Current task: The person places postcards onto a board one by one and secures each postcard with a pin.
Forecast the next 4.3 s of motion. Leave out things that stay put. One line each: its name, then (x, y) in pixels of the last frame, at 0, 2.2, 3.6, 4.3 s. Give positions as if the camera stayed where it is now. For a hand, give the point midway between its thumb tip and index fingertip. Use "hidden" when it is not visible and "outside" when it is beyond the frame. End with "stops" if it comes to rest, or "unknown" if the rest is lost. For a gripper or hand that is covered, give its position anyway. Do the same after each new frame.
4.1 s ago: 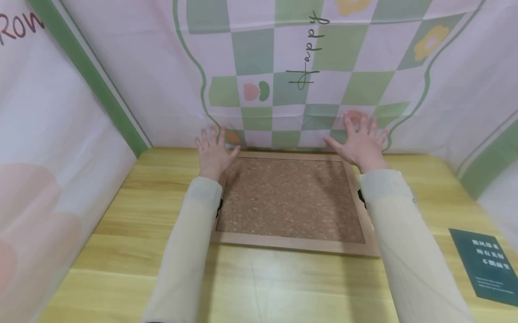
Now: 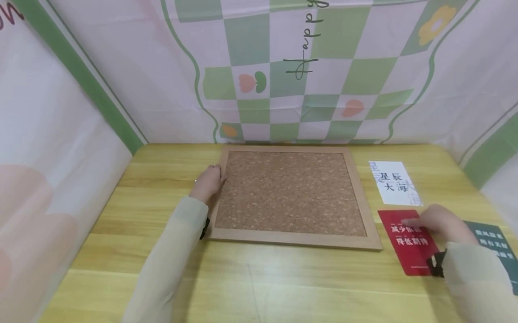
red postcard: hidden (405, 200) (258, 186) (245, 191)

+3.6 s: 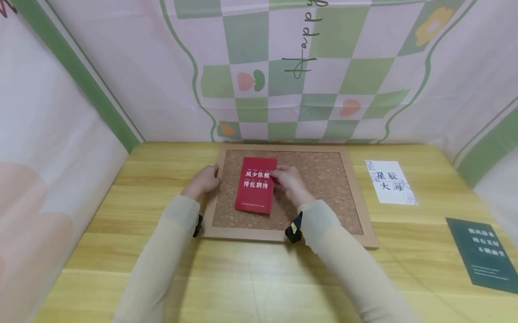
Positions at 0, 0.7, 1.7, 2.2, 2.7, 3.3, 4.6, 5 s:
red postcard: (256, 185) (243, 190) (238, 189) stops
right hand: (282, 170) (265, 179) (258, 180) (255, 185) (255, 187) (254, 188) (252, 201) (252, 201)

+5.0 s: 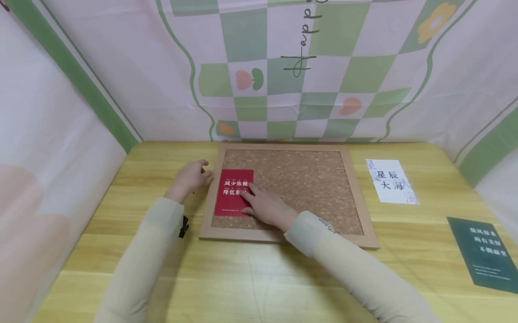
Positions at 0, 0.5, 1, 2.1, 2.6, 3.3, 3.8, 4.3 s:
small metal pin: hidden (177, 199) (177, 199) (177, 197) (183, 184) (216, 171) (234, 170) (234, 171)
left hand: (221, 167) (200, 173) (189, 187) (189, 198) (195, 187) (227, 172) (244, 169) (244, 172)

